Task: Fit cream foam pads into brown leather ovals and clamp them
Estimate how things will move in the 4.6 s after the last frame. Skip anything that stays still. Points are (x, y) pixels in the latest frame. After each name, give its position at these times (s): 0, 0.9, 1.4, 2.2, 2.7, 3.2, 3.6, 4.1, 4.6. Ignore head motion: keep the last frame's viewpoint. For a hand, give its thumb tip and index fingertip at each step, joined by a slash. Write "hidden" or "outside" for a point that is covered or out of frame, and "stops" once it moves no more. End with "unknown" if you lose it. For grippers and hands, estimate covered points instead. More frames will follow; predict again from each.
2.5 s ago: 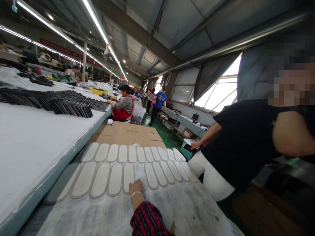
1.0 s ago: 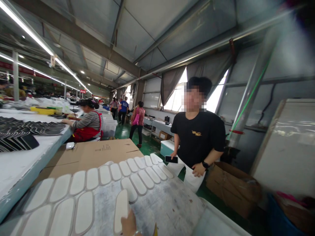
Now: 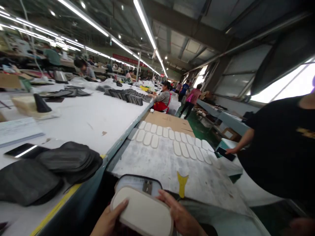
brown leather oval on hinged plastic form: (139, 184) (140, 189) (139, 191) (141, 189) (138, 190) (138, 192) (137, 191) (137, 187) (137, 190)
cream oval foam pad: (142, 211) (185, 178) (182, 181) (163, 188) (139, 189) (138, 191) (137, 191) (137, 186) (138, 190)
left hand: (126, 201)/(129, 199) (134, 176)/(135, 171) (137, 179)/(139, 183) (141, 202)/(142, 202) (114, 179)/(122, 180) (123, 188)/(119, 181) (121, 190)/(118, 178) (143, 215)/(152, 193) (147, 212)/(154, 194)
right hand: (172, 214)/(159, 194) (197, 191)/(187, 186) (194, 191)/(184, 188) (178, 196)/(172, 187) (151, 200)/(154, 181) (148, 203)/(152, 180) (149, 202)/(151, 180) (152, 191)/(156, 174) (178, 186)/(177, 182)

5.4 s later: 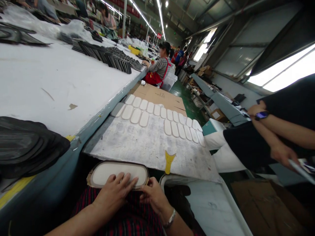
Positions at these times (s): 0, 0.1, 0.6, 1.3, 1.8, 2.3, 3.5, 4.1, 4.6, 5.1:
brown leather oval on hinged plastic form: (118, 176) (117, 177) (117, 177) (119, 177) (119, 180) (119, 178) (133, 164) (128, 170) (123, 177) (122, 180)
left hand: (128, 196)/(138, 179) (128, 193)/(138, 180) (128, 191)/(137, 181) (82, 168)/(81, 171) (98, 171)/(90, 171) (92, 171)/(99, 161) unknown
right hand: (141, 185)/(146, 183) (142, 184)/(146, 183) (149, 177)/(145, 179) (144, 174)/(146, 180) (144, 177)/(148, 179) unknown

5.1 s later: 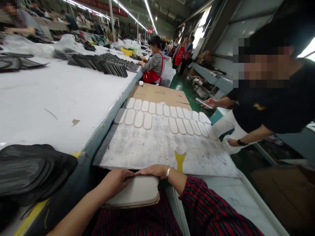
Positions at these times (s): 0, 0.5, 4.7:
brown leather oval on hinged plastic form: (132, 193) (132, 199) (128, 188)
right hand: (141, 174)/(134, 176) (136, 178)/(129, 183) (148, 210)/(148, 201)

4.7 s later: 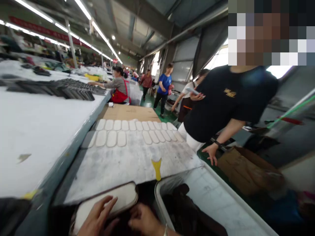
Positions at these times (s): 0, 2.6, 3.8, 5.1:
brown leather oval on hinged plastic form: (104, 208) (104, 201) (106, 209) (105, 207)
cream oval foam pad: (105, 207) (103, 201) (105, 207) (105, 206)
right hand: (129, 221)/(129, 213) (108, 216)/(107, 209) (127, 212)/(129, 223) (152, 194)/(151, 201)

